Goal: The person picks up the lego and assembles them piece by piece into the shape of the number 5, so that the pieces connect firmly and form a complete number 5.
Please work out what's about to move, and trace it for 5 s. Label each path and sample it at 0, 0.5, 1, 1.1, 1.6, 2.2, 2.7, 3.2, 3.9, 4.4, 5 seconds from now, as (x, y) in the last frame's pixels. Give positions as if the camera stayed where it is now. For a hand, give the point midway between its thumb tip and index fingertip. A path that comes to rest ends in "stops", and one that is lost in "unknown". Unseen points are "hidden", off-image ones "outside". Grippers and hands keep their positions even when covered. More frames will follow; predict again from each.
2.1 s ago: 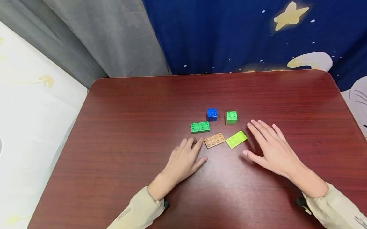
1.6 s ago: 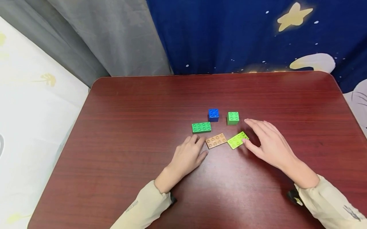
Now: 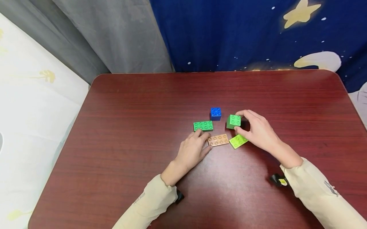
light green square lego brick: (234, 122) (228, 130) (227, 135) stops
left hand: (208, 142) (208, 143) (208, 142) (208, 142) (209, 142) (209, 142) (209, 142) (209, 142) (220, 138) stops
right hand: (233, 122) (226, 130) (225, 136) (225, 137) (224, 139) (224, 139) (224, 139) (224, 139) (224, 139) (227, 139) (227, 140)

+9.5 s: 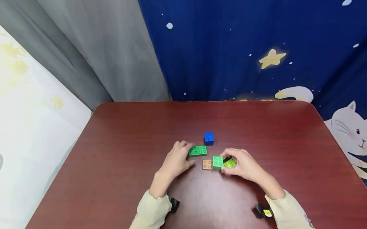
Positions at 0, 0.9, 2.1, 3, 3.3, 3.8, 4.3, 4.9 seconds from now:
green flat lego plate: (198, 151) (197, 151) (210, 154) (212, 157) stops
left hand: (192, 153) (190, 152) (203, 155) (205, 158) (206, 161) stops

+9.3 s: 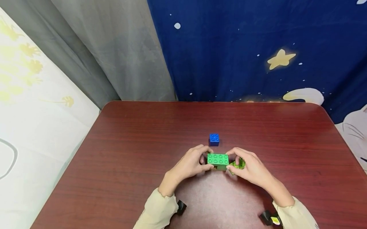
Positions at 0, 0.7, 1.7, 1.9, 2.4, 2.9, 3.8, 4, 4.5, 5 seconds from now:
left hand: (211, 162) (203, 161) (206, 144) (208, 139) (211, 138) (210, 138) (207, 138) (208, 140) (206, 143) (207, 145)

